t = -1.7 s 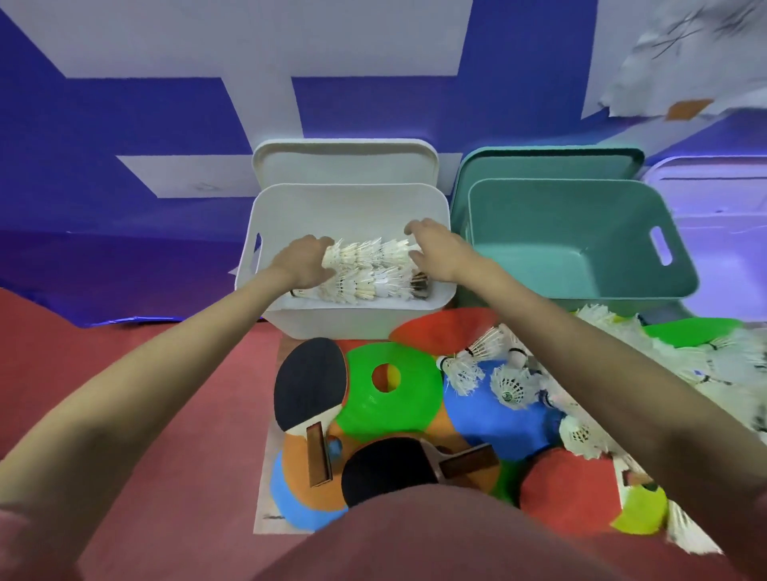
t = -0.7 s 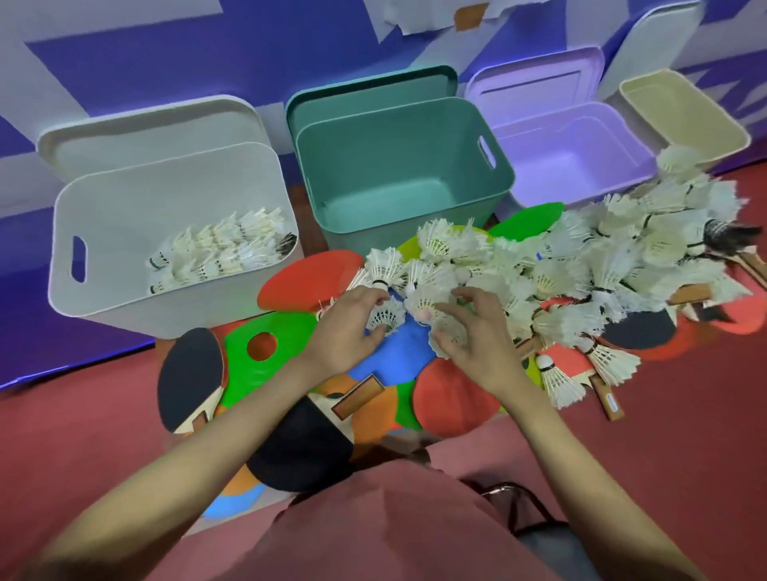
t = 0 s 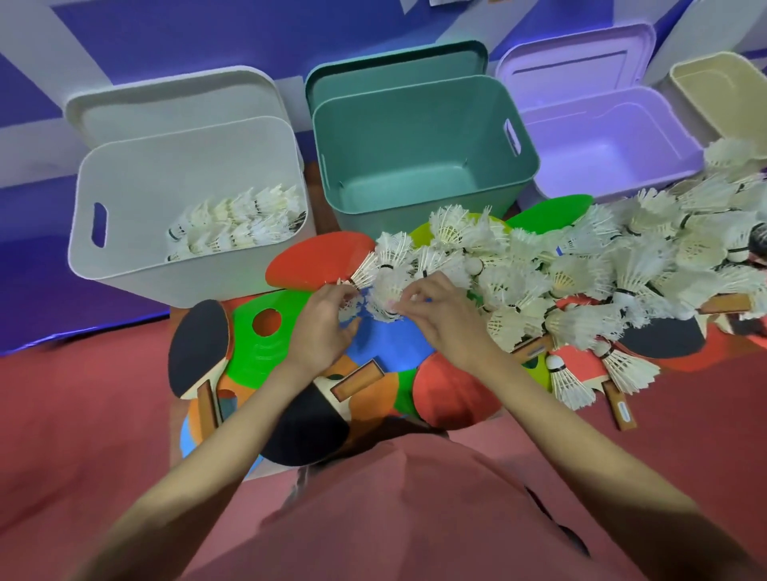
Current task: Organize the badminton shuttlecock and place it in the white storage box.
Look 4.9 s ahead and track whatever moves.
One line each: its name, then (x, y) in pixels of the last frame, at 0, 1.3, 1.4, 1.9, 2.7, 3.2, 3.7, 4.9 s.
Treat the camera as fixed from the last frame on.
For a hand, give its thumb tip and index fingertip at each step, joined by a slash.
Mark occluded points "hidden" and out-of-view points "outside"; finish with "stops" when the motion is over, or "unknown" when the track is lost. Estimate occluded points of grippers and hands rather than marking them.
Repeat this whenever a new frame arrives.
stack of white shuttlecocks: (349, 304) (346, 294) (345, 294) (347, 296) (363, 294) (355, 299) (372, 307) (372, 290)
white shuttlecock: (451, 226) (448, 229) (449, 229) (383, 249) hidden hidden hidden hidden
white shuttlecock: hidden hidden hidden hidden (480, 310) (449, 301) (403, 302) hidden
left hand: (356, 322)/(356, 296) (355, 329)/(341, 286) (356, 328)/(340, 286) (355, 332)/(339, 290) (363, 340)/(344, 297) (361, 349)/(336, 303) (382, 365)/(362, 306) (380, 333)/(359, 285)
right hand: (408, 311)/(397, 309) (438, 260)/(434, 240) (445, 255)/(455, 234) (399, 268)/(394, 270) (460, 323)/(465, 312) (471, 277)/(463, 280) (427, 297)/(428, 295) (443, 282)/(450, 250)

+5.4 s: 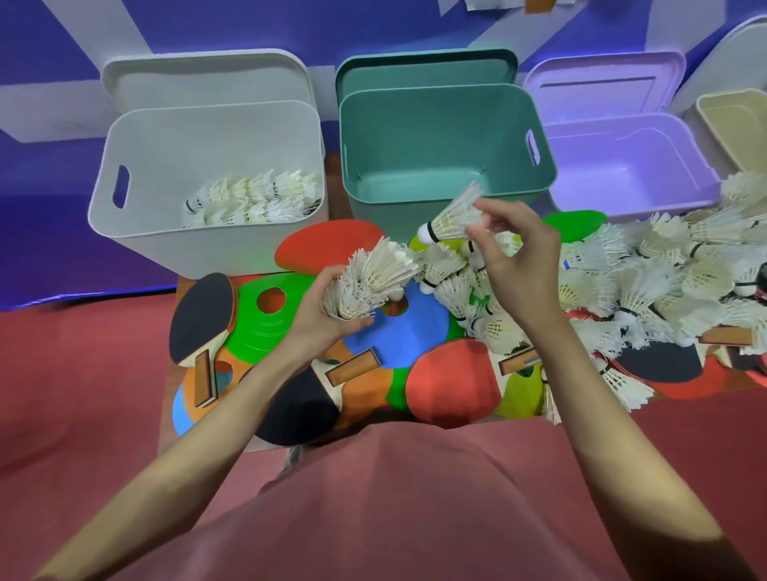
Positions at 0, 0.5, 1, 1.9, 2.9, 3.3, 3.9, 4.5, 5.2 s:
stack of white shuttlecocks: (369, 279) (377, 269) (348, 253) (382, 246) (403, 274) (403, 283) (405, 283) (388, 258) (411, 240)
white shuttlecock: (453, 218) (392, 244) hidden hidden hidden hidden hidden hidden hidden
white shuttlecock: hidden hidden hidden hidden (513, 324) (517, 271) (448, 260) hidden hidden
white shuttlecock: (491, 239) (491, 239) (491, 239) (491, 239) (491, 239) (491, 239) (491, 239) (500, 216) (465, 189)
left hand: (371, 324)/(357, 276) (388, 317)/(374, 266) (357, 303)/(338, 255) (378, 298)/(368, 252) (390, 329)/(384, 281) (387, 338)/(382, 291) (378, 339)/(377, 287) (368, 315)/(361, 269) (378, 309)/(372, 263)
right hand: (475, 223)/(477, 203) (409, 253)/(405, 242) (445, 251)/(446, 233) (434, 212)/(426, 197) (490, 340)/(490, 345) (543, 299)/(532, 297) (488, 257)/(473, 244) (509, 212)/(511, 229) (520, 197)/(506, 196)

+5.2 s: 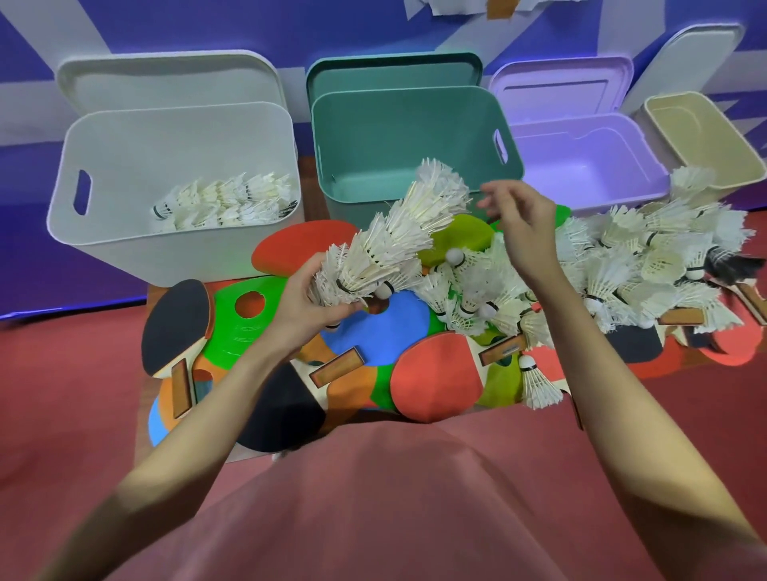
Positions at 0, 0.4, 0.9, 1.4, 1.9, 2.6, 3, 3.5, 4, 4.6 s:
stack of white shuttlecocks: (389, 237) (375, 233) (369, 231) (375, 239) (375, 231) (371, 230) (377, 227) (262, 161) (208, 145) (223, 241)
white shuttlecock: (472, 265) (466, 252) (482, 185) (449, 143) (439, 170) hidden hidden hidden hidden hidden
left hand: (360, 307)/(352, 261) (350, 304)/(338, 255) (344, 302)/(331, 252) (344, 309)/(334, 259) (334, 306)/(324, 253) (334, 290)/(324, 243) (343, 306)/(333, 253) (201, 225)/(175, 160) (150, 190)/(150, 145) (175, 262)/(194, 231)
right hand: (492, 192)/(479, 191) (460, 259)/(468, 260) (484, 209)/(480, 206) (454, 180)/(471, 139) (464, 177)/(473, 172) (451, 200)/(449, 197) (453, 194)/(446, 190) (328, 147)/(336, 129) (256, 147)/(248, 138) (274, 232)/(271, 225)

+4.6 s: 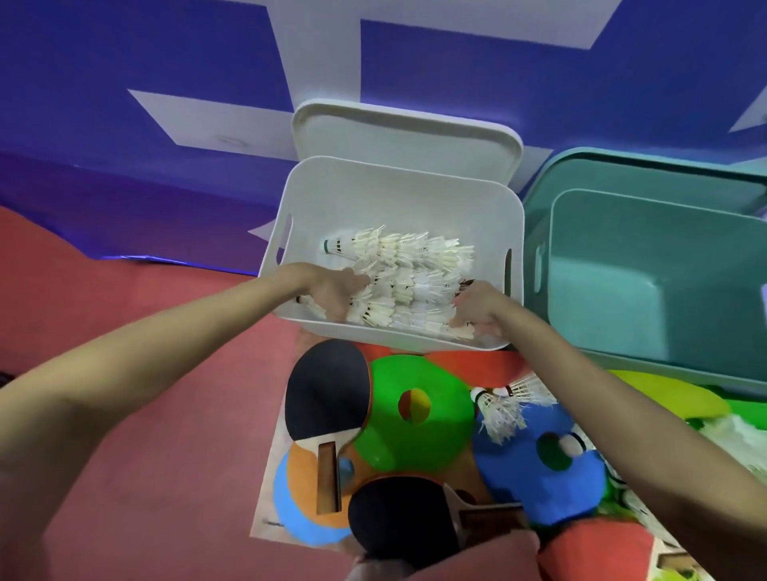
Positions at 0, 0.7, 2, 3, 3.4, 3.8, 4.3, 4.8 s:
stack of white shuttlecocks: hidden hidden (692, 510) (622, 447) (585, 424) (642, 451) (663, 450) (672, 449)
white shuttlecock: hidden hidden hidden (708, 448) (703, 428) (680, 456) hidden hidden
left hand: (346, 327)/(363, 287) (350, 285)/(357, 268) (678, 536)/(679, 505) (618, 482)/(603, 466) (573, 453)/(565, 435) (614, 472)/(602, 437) (664, 483)/(665, 439) (669, 486)/(668, 429)
right hand: (454, 325)/(450, 312) (462, 328)/(465, 312) outside (662, 428)/(700, 462) (729, 438)/(716, 442) (693, 482)/(686, 482) (760, 447)/(756, 433) outside

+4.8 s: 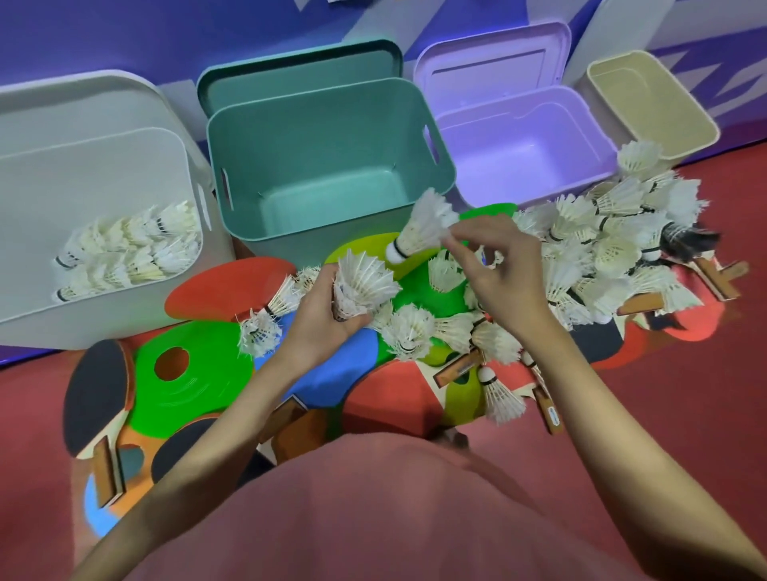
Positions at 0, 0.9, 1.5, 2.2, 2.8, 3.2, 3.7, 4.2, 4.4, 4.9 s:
stack of white shuttlecocks: (363, 285) (355, 277) (368, 281) (376, 284) (395, 273) (390, 267) (391, 273) (410, 271) (403, 291) (394, 307)
white shuttlecock: (423, 225) (364, 263) hidden hidden hidden hidden hidden hidden hidden hidden
white shuttlecock: (446, 272) (444, 264) (387, 267) hidden hidden hidden hidden hidden hidden hidden
white shuttlecock with blue band: hidden hidden hidden hidden hidden (509, 244) (482, 213) (445, 245) hidden hidden
white shuttlecock: hidden hidden hidden hidden hidden (511, 344) (511, 344) (511, 344) (501, 337) (515, 289)
left hand: (373, 315)/(355, 271) (366, 313)/(345, 271) (386, 315)/(360, 271) (382, 318)/(361, 275) (395, 313)/(374, 273) (383, 313)/(365, 277) (380, 316)/(362, 280) (396, 318)/(376, 284) (393, 330)/(372, 297) (373, 340)/(357, 305)
right hand: (447, 237)/(443, 235) (453, 268)/(455, 276) (407, 284)/(405, 267) (495, 279)/(496, 280) (439, 271)/(431, 272) (513, 249)/(527, 234) (514, 225)/(507, 224) (527, 267)/(523, 267) (483, 334)/(497, 342) (531, 304)/(537, 297)

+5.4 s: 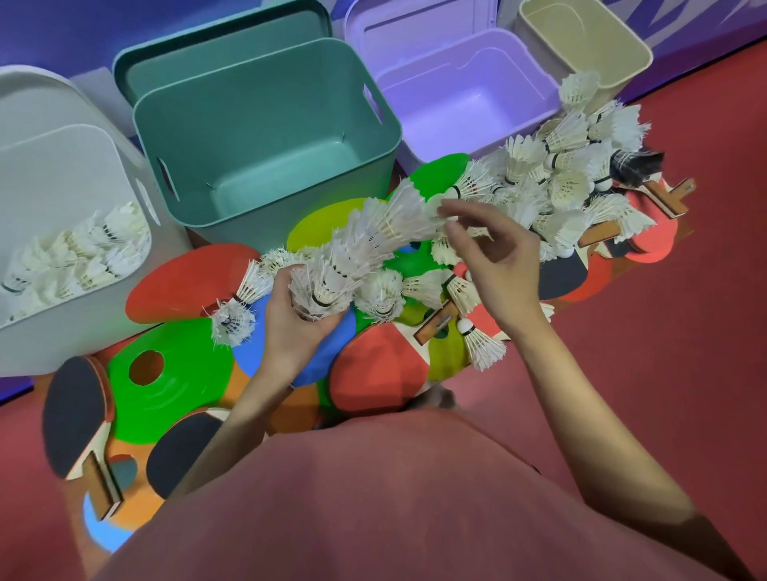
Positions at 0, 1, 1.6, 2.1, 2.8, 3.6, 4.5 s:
stack of white shuttlecocks: (363, 250) (347, 233) (332, 237) (323, 246) (338, 229) (309, 231) outside
white shuttlecock: (425, 287) (394, 191) (377, 188) (366, 199) hidden hidden hidden
white shuttlecock: (381, 295) (381, 295) (381, 295) (387, 275) (405, 170) hidden hidden
left hand: (352, 303)/(317, 273) (336, 295)/(301, 263) (321, 303)/(284, 271) (317, 313)/(278, 282) (320, 306)/(282, 277) (279, 307)/(237, 269) outside
right hand: (448, 223)/(442, 208) (423, 198)/(419, 192) (413, 309)/(405, 281) (393, 286)/(403, 282) (419, 180)/(412, 195) (378, 191)/(378, 176) (78, 174)/(45, 152)

